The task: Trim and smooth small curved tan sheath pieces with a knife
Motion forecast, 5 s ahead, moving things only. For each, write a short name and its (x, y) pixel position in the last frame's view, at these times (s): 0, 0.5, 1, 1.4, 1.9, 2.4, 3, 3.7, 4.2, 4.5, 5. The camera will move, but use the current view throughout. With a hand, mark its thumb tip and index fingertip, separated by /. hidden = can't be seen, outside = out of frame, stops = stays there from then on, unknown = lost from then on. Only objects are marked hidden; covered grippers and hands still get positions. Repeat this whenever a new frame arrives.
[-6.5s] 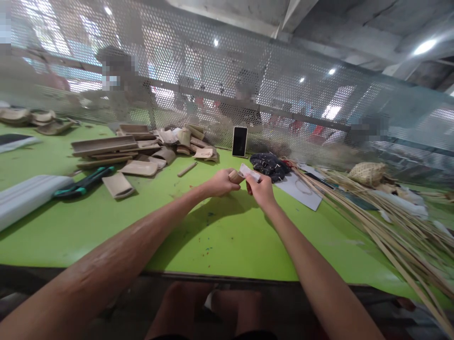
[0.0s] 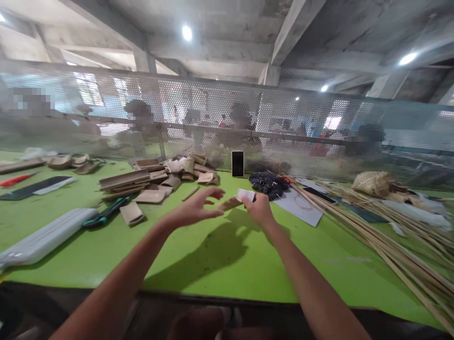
left hand: (224, 214)/(226, 198) (240, 210)/(243, 201) (238, 209)/(241, 199) (238, 208)/(241, 197) (238, 206)/(239, 193) stops
right hand: (242, 196)/(246, 205) (242, 193)/(243, 203) (243, 191)/(245, 198) (240, 193)/(246, 206) (237, 195)/(244, 208) (240, 193)/(245, 204) (240, 193)/(243, 204) (238, 196)/(239, 202) (237, 198)/(235, 190) (238, 199)/(236, 188) (238, 197)/(235, 197)

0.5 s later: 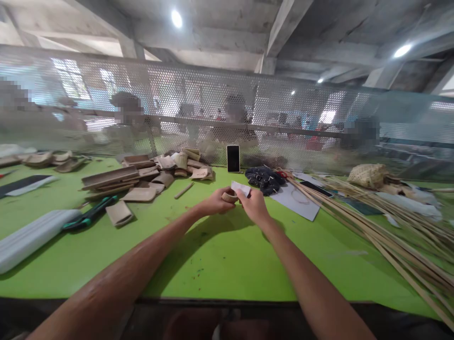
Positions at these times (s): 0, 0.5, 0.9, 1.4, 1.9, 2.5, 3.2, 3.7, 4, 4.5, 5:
left hand: (236, 207)/(239, 197) (234, 205)/(237, 195) (234, 204)/(237, 193) (234, 202)/(234, 189) stops
right hand: (237, 189)/(239, 200) (239, 186)/(240, 194) (235, 189)/(242, 202) (232, 191)/(240, 205) (236, 189)/(241, 200) (235, 189)/(239, 200) (233, 192)/(235, 198) (233, 195)/(231, 186) (233, 196)/(232, 183) (233, 194)/(231, 193) (233, 193)/(237, 201)

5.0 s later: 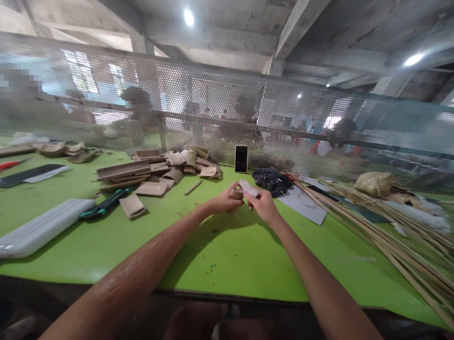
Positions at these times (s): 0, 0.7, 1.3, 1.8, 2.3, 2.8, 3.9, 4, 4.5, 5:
left hand: (244, 205)/(246, 188) (245, 204)/(245, 188) (245, 204)/(244, 190) (245, 204)/(244, 189) (245, 204)/(245, 189) (244, 204)/(244, 189) (240, 202)/(247, 188) (239, 203)/(247, 191) (238, 203)/(246, 196) (235, 204)/(245, 199)
right hand: (244, 193)/(248, 202) (244, 191)/(247, 202) (244, 195)/(241, 184) (243, 197)/(240, 183) (246, 188)/(245, 200) (246, 190)/(246, 200) (245, 190)/(243, 196) (243, 191)/(242, 198) (244, 191)/(240, 191) (245, 190)/(243, 195)

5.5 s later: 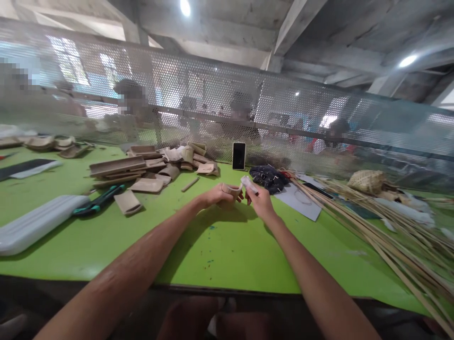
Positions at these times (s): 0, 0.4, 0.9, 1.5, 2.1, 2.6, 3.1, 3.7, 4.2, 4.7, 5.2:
left hand: (232, 202)/(243, 196) (232, 202)/(244, 194) (232, 201)/(242, 195) (233, 201)/(243, 196) (232, 202)/(243, 194) (232, 201)/(242, 195) (233, 201)/(242, 197) (235, 198)/(238, 198) (241, 195)/(239, 197) stops
right hand: (246, 186)/(242, 186) (242, 187)/(242, 196) (241, 190)/(239, 193) (242, 188)/(240, 193) (242, 188)/(241, 193) (242, 187)/(240, 192) (242, 186)/(242, 194) (239, 187)/(238, 198) (240, 185)/(236, 183) unknown

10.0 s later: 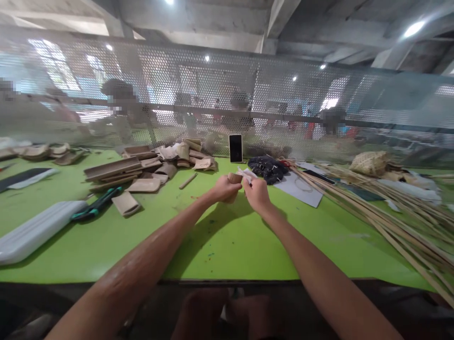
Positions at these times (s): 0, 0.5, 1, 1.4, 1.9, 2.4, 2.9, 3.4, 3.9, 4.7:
small curved tan sheath piece: (235, 178) (235, 179) (238, 180) (237, 182) (237, 187) (243, 193) stops
small whitish folded sandpaper: (246, 175) (245, 174) (247, 174) (243, 174) (241, 177) (246, 189) (246, 194) (246, 190) (249, 190) (250, 191)
left hand: (244, 187)/(236, 189) (244, 186)/(236, 189) (244, 186)/(238, 190) (244, 188)/(240, 190) (246, 196)/(243, 192) (246, 199)/(239, 192) (251, 199)/(239, 192) (251, 200)/(240, 193) (248, 200)/(240, 188) (247, 201)/(239, 188)
right hand: (243, 178)/(240, 189) (243, 178)/(242, 190) (244, 179)/(241, 174) (240, 179)/(236, 175) (243, 178)/(238, 180) (249, 194)/(245, 189) (246, 192)/(248, 200) (246, 191)/(247, 200) (249, 193)/(249, 199) (249, 194)/(250, 202)

